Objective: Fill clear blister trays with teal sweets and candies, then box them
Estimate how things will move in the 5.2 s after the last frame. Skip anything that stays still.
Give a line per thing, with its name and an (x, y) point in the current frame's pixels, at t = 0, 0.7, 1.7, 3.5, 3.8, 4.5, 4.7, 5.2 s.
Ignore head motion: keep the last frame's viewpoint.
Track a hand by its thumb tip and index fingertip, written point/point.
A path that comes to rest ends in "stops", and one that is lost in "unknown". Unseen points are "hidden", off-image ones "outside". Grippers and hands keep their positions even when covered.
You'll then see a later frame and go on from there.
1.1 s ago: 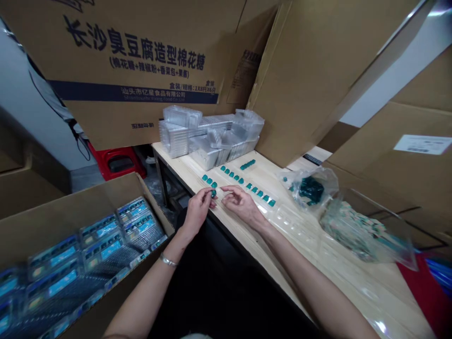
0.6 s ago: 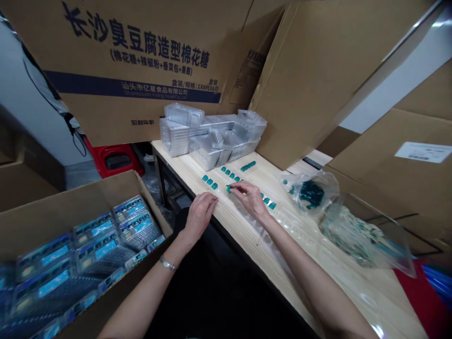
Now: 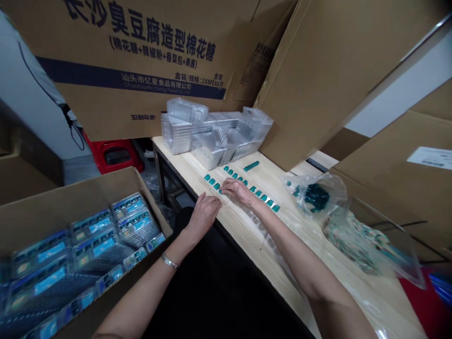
handful of teal sweets: hidden hidden hidden (323, 191) (334, 198) (294, 249) (272, 235) (257, 233)
teal sweet: hidden hidden hidden hidden hidden (307, 243) (286, 229) (272, 223)
left hand: (220, 205)/(223, 206) (223, 205)/(225, 202) (224, 201)/(223, 202) (330, 196)/(324, 191) (346, 196)/(340, 198) (309, 243)/(297, 239) (286, 231)/(278, 229) (269, 226)/(267, 226)

